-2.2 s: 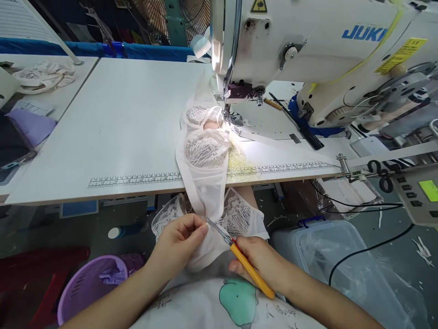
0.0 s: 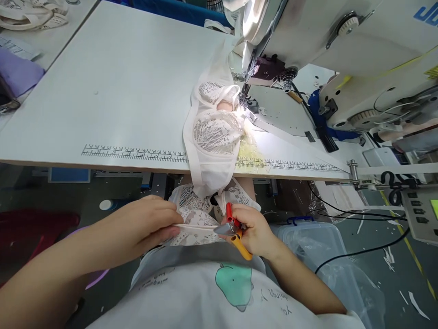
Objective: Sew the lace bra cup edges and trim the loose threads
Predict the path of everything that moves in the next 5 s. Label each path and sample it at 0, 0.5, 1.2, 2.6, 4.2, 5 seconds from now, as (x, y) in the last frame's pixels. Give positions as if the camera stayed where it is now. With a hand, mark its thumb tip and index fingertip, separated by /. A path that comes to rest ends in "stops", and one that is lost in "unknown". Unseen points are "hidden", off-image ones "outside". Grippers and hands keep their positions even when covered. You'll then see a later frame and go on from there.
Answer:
scissors with orange and red handles: (233, 232) (245, 239) (270, 215) (250, 229) (265, 231) (204, 223)
white lace bra: (205, 219) (203, 231) (225, 219) (211, 229) (211, 223) (216, 209)
left hand: (180, 227)/(178, 239) (177, 215)/(174, 225) (236, 215)/(236, 226) (229, 213)/(219, 220) (226, 209)/(214, 218) unknown
right hand: (222, 234)/(233, 235) (222, 243)/(227, 241) (240, 225)/(248, 219) (243, 258)/(252, 241) (240, 236)/(247, 227) (190, 250)/(201, 245)

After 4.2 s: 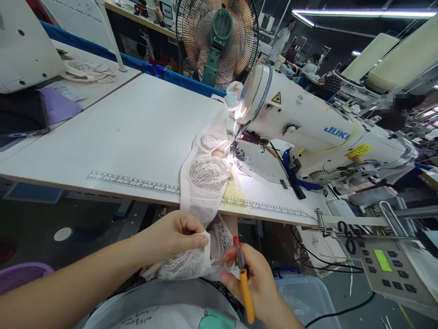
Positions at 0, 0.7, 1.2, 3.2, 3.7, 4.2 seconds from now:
scissors with orange and red handles: (242, 271) (187, 258) (251, 252) (196, 249) (201, 242) (205, 235)
white lace bra: (195, 258) (201, 245) (202, 253) (202, 253) (202, 253) (190, 259)
right hand: (220, 274)/(227, 266) (169, 288)/(180, 285) (251, 260)/(257, 265) (192, 276)/(200, 253) unknown

